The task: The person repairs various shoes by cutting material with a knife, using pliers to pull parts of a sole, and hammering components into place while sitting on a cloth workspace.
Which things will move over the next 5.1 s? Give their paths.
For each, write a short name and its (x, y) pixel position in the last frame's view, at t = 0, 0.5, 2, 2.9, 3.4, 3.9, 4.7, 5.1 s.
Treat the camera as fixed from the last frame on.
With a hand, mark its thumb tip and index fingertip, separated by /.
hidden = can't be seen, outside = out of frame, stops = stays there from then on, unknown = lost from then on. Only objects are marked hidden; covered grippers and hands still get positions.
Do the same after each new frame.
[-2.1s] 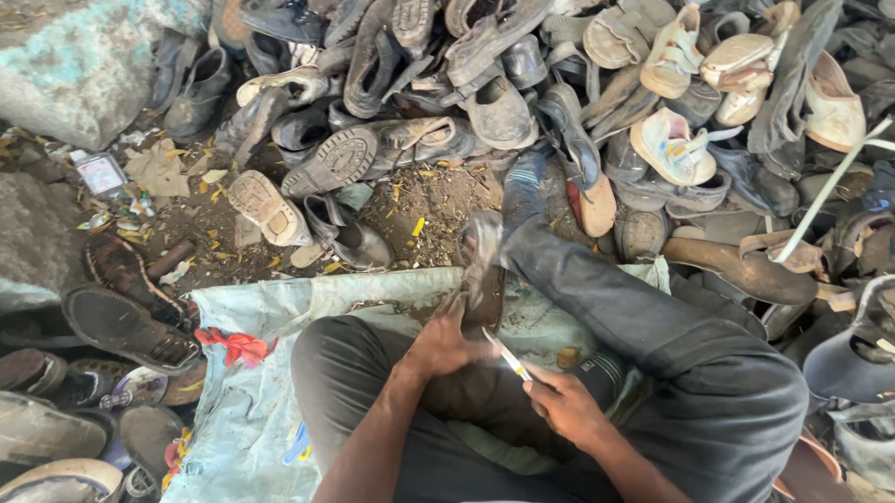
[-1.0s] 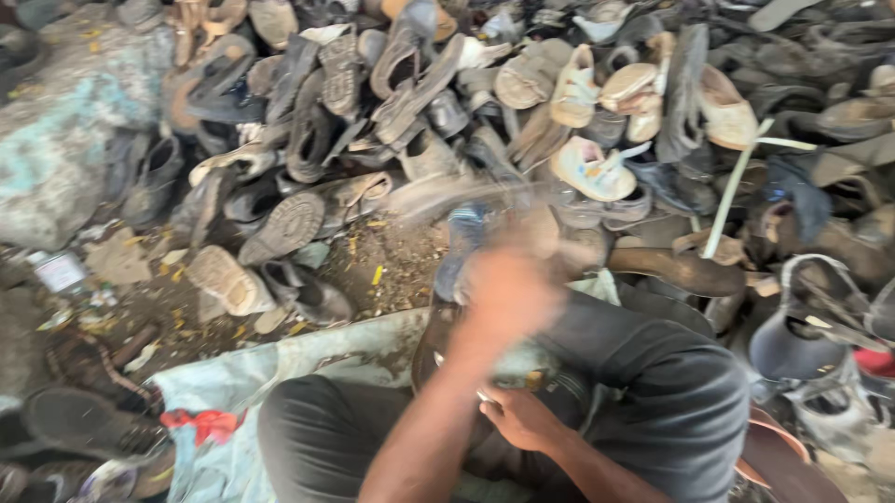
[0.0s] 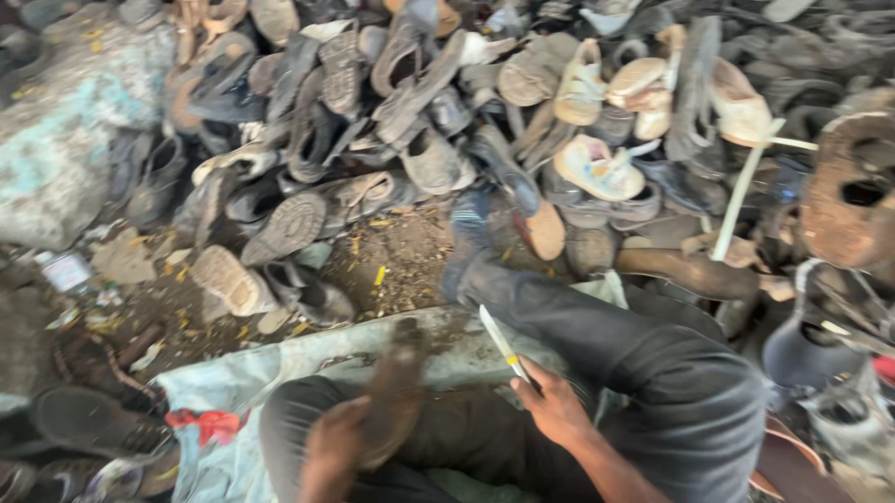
knife with yellow band: (509, 355) (485, 366) (489, 357) (490, 353) (476, 340) (466, 333) (454, 331) (453, 340)
dusty black shoe (upper): (309, 293) (309, 293) (398, 322) (422, 308) (413, 311) (411, 316) (418, 317) (418, 313)
left hand: (353, 414)/(362, 394) (301, 383)/(293, 361) (379, 320)/(378, 291) (442, 333)/(440, 328) (437, 324)/(433, 321) stops
right hand: (516, 383)/(521, 356) (493, 393)/(494, 363) (495, 383)/(498, 357) (498, 380)/(499, 354) (490, 367)/(487, 338) (485, 364)/(479, 332) (460, 343)/(456, 338) (463, 355)/(460, 353)

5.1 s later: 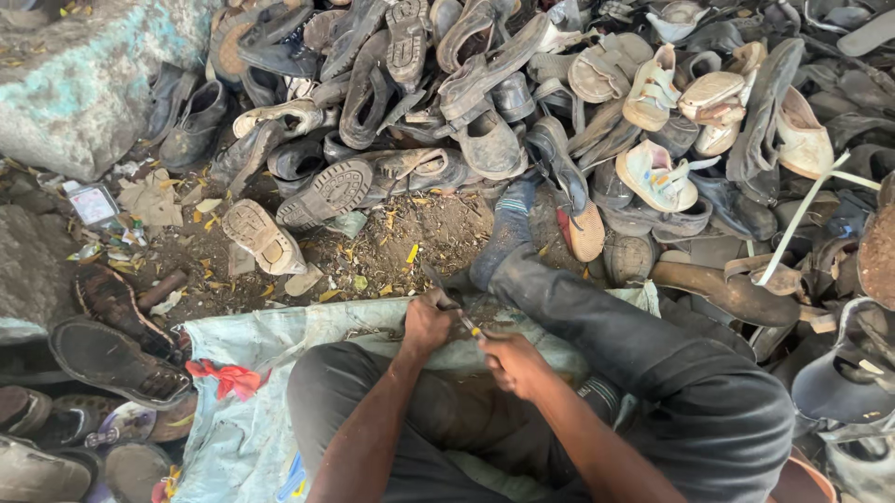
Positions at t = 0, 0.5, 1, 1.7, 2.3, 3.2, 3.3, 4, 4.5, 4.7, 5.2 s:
knife with yellow band: (471, 327) (459, 332) (457, 355) (488, 379) (490, 365) (489, 371) (491, 377) (514, 360) (506, 345) (499, 328) (503, 347)
dusty black shoe (upper): (445, 296) (444, 296) (448, 303) (463, 306) (482, 319) (492, 323) (501, 326) (510, 325) (504, 288) (497, 279) (487, 289)
left hand: (457, 311)/(450, 310) (456, 307)/(448, 307) (442, 322)/(433, 315) (477, 323)/(466, 320) (488, 323)/(488, 326) (479, 344)/(489, 331) (459, 350)/(475, 338) (500, 363)/(502, 349) (488, 315)/(484, 310) (483, 305)/(479, 301) (482, 309)/(477, 313)
right hand: (480, 344)/(477, 341) (457, 345)/(458, 345) (459, 375)/(458, 358) (491, 406)/(489, 384) (487, 388)/(489, 381) (483, 390)/(479, 378) (486, 393)/(482, 382) (516, 385)/(518, 370) (508, 361)/(509, 351) (503, 341)/(503, 330) (502, 364)/(508, 358)

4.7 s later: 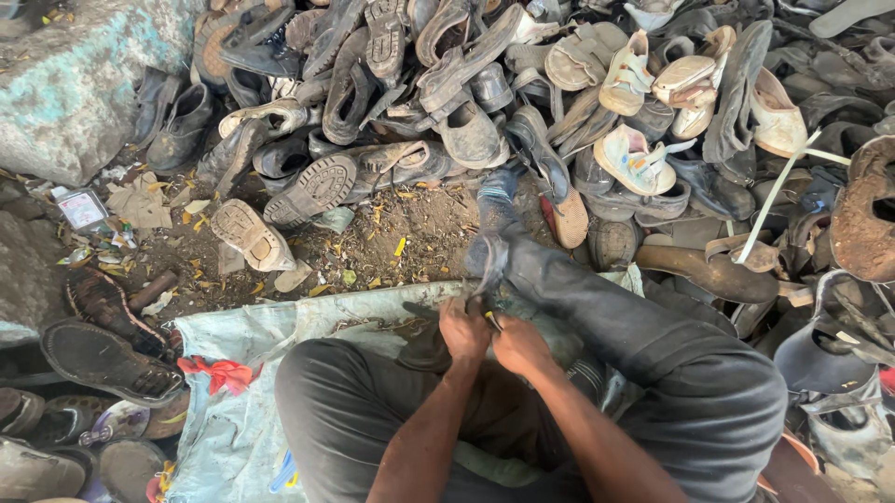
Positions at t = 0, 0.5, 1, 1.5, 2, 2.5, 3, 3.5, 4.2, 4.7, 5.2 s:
knife with yellow band: (491, 319) (495, 337) (494, 320) (486, 320) (484, 341) (479, 344) (479, 361) (483, 339) (484, 350) (482, 378) (472, 396)
dusty black shoe (upper): (487, 270) (477, 280) (470, 266) (460, 277) (453, 288) (447, 291) (454, 291) (462, 296) (482, 288) (477, 286) (457, 297)
left hand: (474, 296)/(470, 292) (472, 300)/(468, 304) (471, 283)/(463, 282) (462, 282)/(464, 278) (451, 284)/(449, 283) (437, 280)/(434, 282) (452, 286)/(438, 275) (461, 317)/(456, 309) (460, 303)/(460, 300) (468, 302)/(465, 300) (452, 296)/(449, 296)
right hand: (495, 331)/(495, 321) (494, 353)/(500, 348) (493, 337)/(492, 316) (492, 340)/(494, 325) (487, 361)/(488, 340) (487, 368)/(486, 343) (485, 384)/(486, 365) (487, 354)/(488, 340) (492, 367)/(492, 359) (490, 406)/(496, 396) (475, 431)/(482, 417)

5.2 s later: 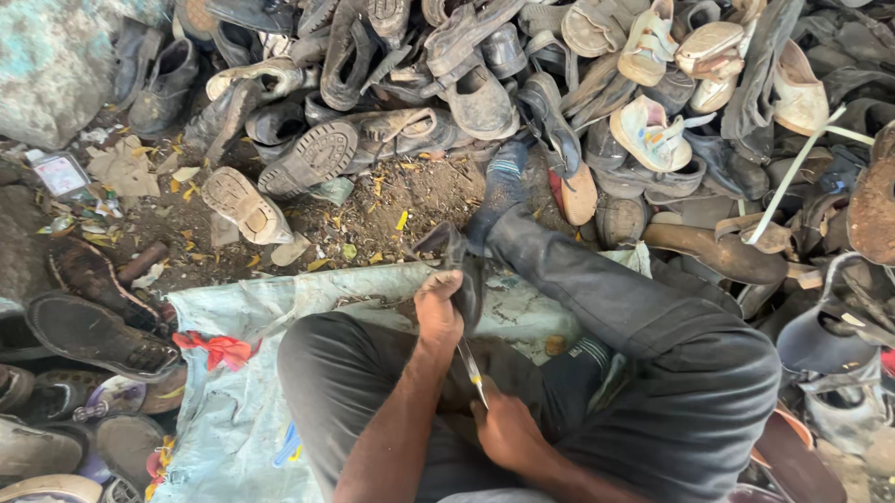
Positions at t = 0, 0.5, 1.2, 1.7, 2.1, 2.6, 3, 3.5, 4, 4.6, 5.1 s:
knife with yellow band: (473, 372) (478, 337) (461, 315) (460, 327) (460, 326) (477, 329) (490, 314) (495, 301) (625, 223) (660, 159) (507, 280)
dusty black shoe (upper): (459, 272) (412, 251) (424, 258) (404, 263) (406, 280) (339, 281) (617, 306) hidden hidden hidden hidden
dark shoe sole: hidden (452, 293) (453, 288) (447, 288) (454, 285) (454, 285) (454, 285) (448, 289) (169, 347) hidden hidden
small white strap shoe with pastel lining: (649, 134) (649, 134) (649, 134) (649, 134) (649, 134) (649, 134) (649, 134) (649, 134) (649, 134) (646, 133) (528, 211)
left hand: (453, 272)/(450, 272) (442, 277)/(423, 283) (432, 288)/(419, 291) (411, 282)/(399, 296) (407, 301)/(397, 304) (378, 266)/(348, 267) (629, 342)/(650, 288) (430, 304)/(437, 284) (175, 320)/(156, 296) (428, 294)/(419, 285) (429, 276)/(451, 279)
right hand: (475, 406)/(482, 392) (476, 366)/(480, 352) (464, 326)/(457, 313) (471, 341)/(471, 335) (474, 343)/(474, 338) (488, 354)/(486, 326) (498, 330)/(495, 309) (501, 329)/(503, 303) (583, 241)/(588, 260) (636, 176)/(673, 149) (549, 256)/(544, 230)

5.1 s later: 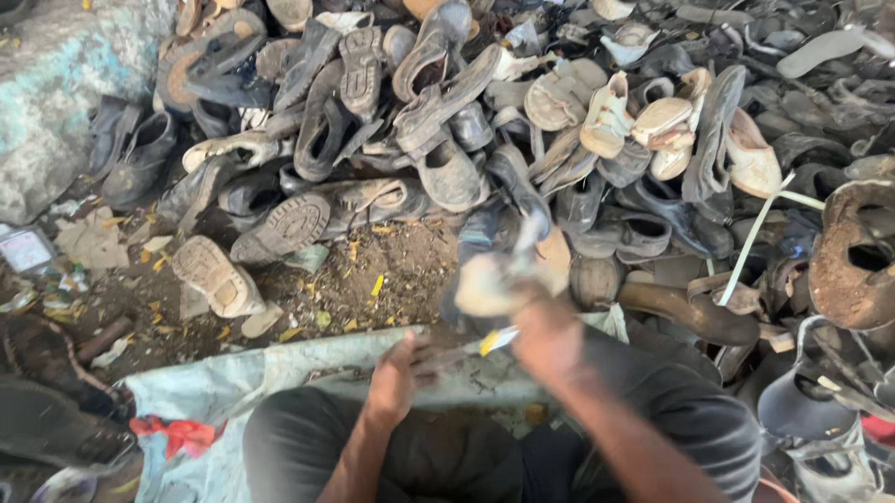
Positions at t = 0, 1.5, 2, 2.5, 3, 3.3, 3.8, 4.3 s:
knife with yellow band: (485, 344) (489, 348) (484, 346) (469, 355) (441, 344) (458, 367) stops
small white strap shoe with pastel lining: (501, 279) (427, 332) (427, 313) (421, 323) (422, 326) stops
left hand: (407, 339)/(430, 341) (442, 348)/(445, 324) (429, 325)/(431, 321) (420, 339)/(420, 337) (443, 362)/(428, 346) (430, 341)/(421, 342) (424, 343)/(426, 337) (427, 342)/(426, 336)
right hand: (527, 317)/(521, 292) (498, 376)/(507, 365) (494, 375)/(502, 365) (485, 384)/(484, 361) (459, 367)/(454, 346) (475, 396)/(477, 365) (470, 388)/(468, 370) (466, 387)/(466, 374)

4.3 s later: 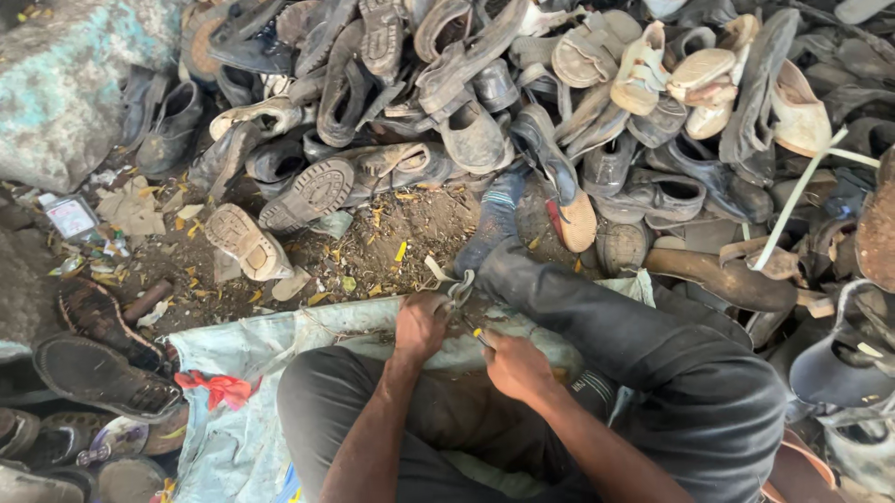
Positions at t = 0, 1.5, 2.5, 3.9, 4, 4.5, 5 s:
knife with yellow band: (477, 333) (466, 344) (475, 357) (484, 368) (485, 370) (517, 350) (517, 340)
small white strap shoe with pastel lining: (446, 296) (452, 298) (457, 305) (458, 308) (456, 301) (469, 291) (470, 293)
left hand: (450, 308)/(449, 302) (459, 307)/(456, 303) (467, 308)/(467, 305) (456, 339)/(460, 329) (453, 328)/(472, 319) (503, 317)/(501, 311) (504, 307)/(502, 302)
right hand: (488, 353)/(488, 340) (463, 367)/(474, 365) (469, 375)/(476, 371) (487, 396)/(492, 377) (489, 396)/(494, 376) (522, 374)/(520, 348) (517, 359)/(516, 337)

